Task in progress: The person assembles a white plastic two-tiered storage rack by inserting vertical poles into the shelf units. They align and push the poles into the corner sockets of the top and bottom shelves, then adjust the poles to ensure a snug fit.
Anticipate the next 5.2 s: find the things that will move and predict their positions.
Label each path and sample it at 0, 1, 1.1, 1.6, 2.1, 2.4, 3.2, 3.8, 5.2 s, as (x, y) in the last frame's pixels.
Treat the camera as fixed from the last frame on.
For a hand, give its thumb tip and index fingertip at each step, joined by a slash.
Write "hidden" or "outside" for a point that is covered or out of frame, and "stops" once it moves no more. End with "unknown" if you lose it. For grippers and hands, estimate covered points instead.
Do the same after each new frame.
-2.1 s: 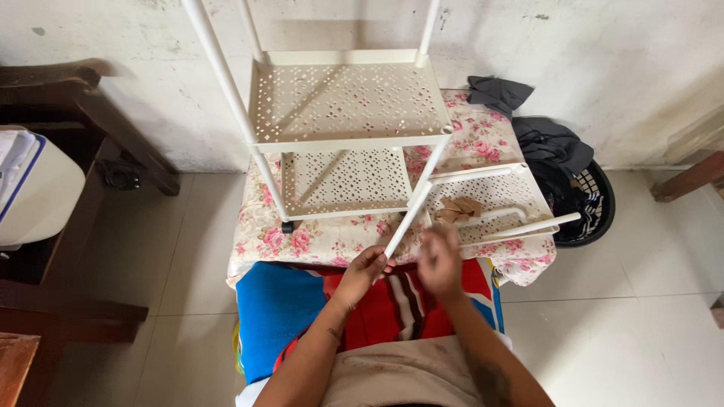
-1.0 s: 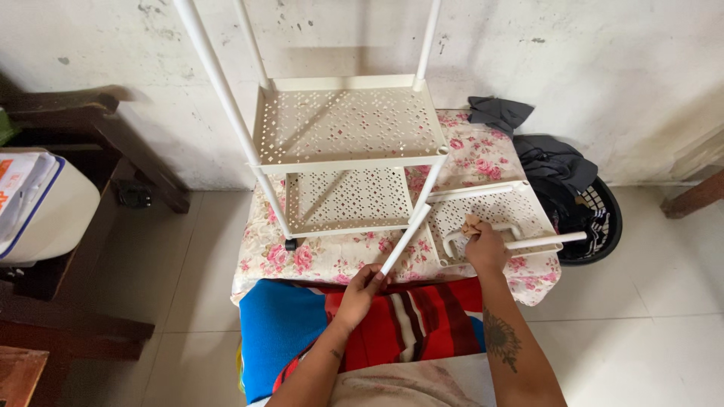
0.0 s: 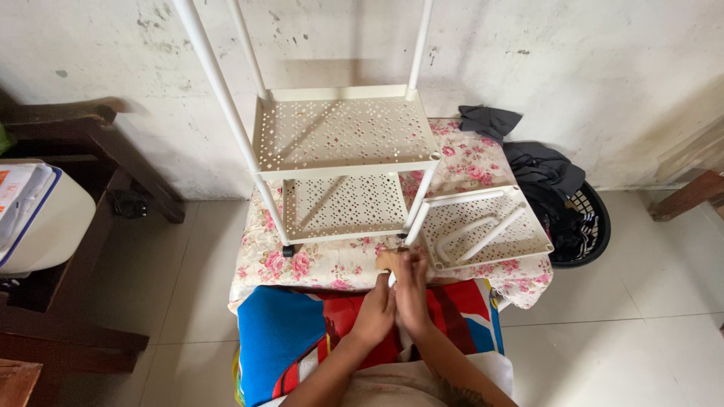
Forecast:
white plastic pole: (408, 243) (420, 262) (415, 252) (427, 266) (431, 268) (425, 277) (418, 251) (349, 277) (361, 273)
small tan cloth: (390, 261) (420, 242) (422, 243) (433, 251) (433, 269) (438, 268) hidden hidden hidden
left hand: (394, 287)/(390, 276) (398, 294)/(402, 309) (394, 291)/(399, 302) (397, 297)/(400, 311) (400, 296)/(404, 316) (394, 296)/(399, 319) (393, 300)/(400, 306) (348, 270)/(360, 278) (372, 260)/(380, 263)
right hand: (406, 256)/(401, 256) (442, 222)/(430, 240) (412, 242)/(404, 252) (437, 230)/(434, 241) (448, 227)/(437, 240) (449, 229)/(445, 249) (388, 261)/(395, 277) (358, 298)/(364, 297) (358, 318)/(357, 308)

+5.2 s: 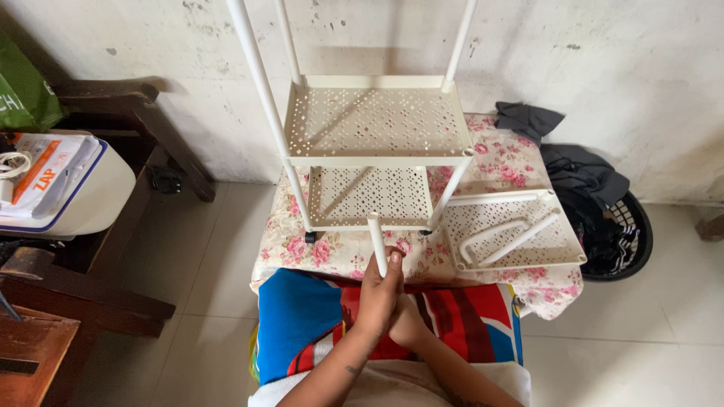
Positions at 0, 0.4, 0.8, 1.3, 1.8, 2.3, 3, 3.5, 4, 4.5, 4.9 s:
white plastic pole: (382, 266) (379, 256) (412, 271) (441, 279) (449, 284) (451, 280) (454, 275) (479, 256) (425, 266) (365, 273) (358, 287)
small tan cloth: hidden hidden hidden (470, 245) (482, 264) (491, 263) (475, 268) (459, 276) (434, 284) (411, 291) (392, 297)
left hand: (395, 253)/(403, 257) (390, 259)/(393, 250) (414, 279)/(414, 278) (421, 286)/(418, 317) (425, 298)/(421, 319) (426, 301)/(421, 316) (418, 291)/(417, 318) (423, 296)/(427, 308) (407, 280)/(407, 262) (362, 280)/(383, 275) (371, 297)/(378, 280)
right hand: (376, 310)/(375, 299) (386, 306)/(384, 291) (449, 245)/(434, 240) (502, 218)/(464, 232) (505, 221)/(478, 260) (525, 232)/(487, 262) (514, 242)/(478, 237) (471, 243)/(465, 240) (409, 271)/(421, 257) (379, 297)/(389, 289) (373, 300)/(387, 285)

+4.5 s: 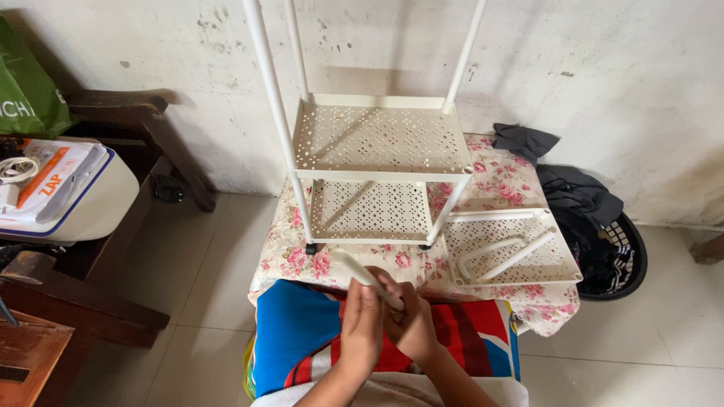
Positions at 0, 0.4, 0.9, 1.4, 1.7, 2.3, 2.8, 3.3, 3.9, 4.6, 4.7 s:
white plastic pole: (370, 280) (363, 294) (364, 297) (344, 291) (352, 285) (350, 289) (382, 276) (385, 278) (439, 295) (412, 310) (411, 303)
small tan cloth: (414, 300) (395, 306) (402, 305) (407, 304) (411, 304) hidden hidden (424, 298) (468, 280) (522, 258) (481, 261)
left hand: (368, 287)/(388, 282) (377, 303)/(384, 288) (384, 295)/(387, 306) (350, 274)/(350, 299) (360, 274)/(358, 297) (368, 283)/(367, 305) (388, 280)/(396, 277) (383, 272)/(401, 279) (434, 303)/(433, 322) (416, 300)/(423, 321) (413, 294)/(424, 314)
right hand: (382, 305)/(392, 297) (377, 308)/(390, 294) (373, 311)/(377, 290) (418, 289)/(411, 274) (437, 275)/(421, 259) (399, 294)/(380, 309) (427, 294)/(400, 314) (448, 277)/(425, 280) (480, 239)/(477, 221) (566, 237)/(546, 227) (516, 244)/(503, 231)

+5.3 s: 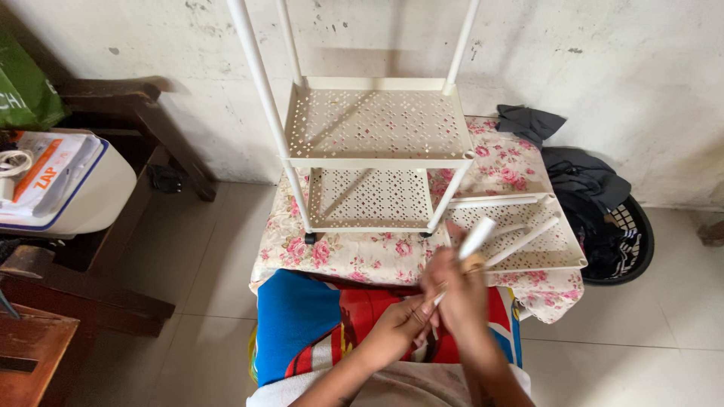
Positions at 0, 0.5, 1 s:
white plastic pole: (446, 286) (404, 274) (365, 294)
left hand: (429, 308)/(432, 327) (408, 284)/(405, 262) (359, 285)/(372, 293)
right hand: (447, 248)/(444, 222) (401, 283)/(410, 260) (368, 311)/(377, 295)

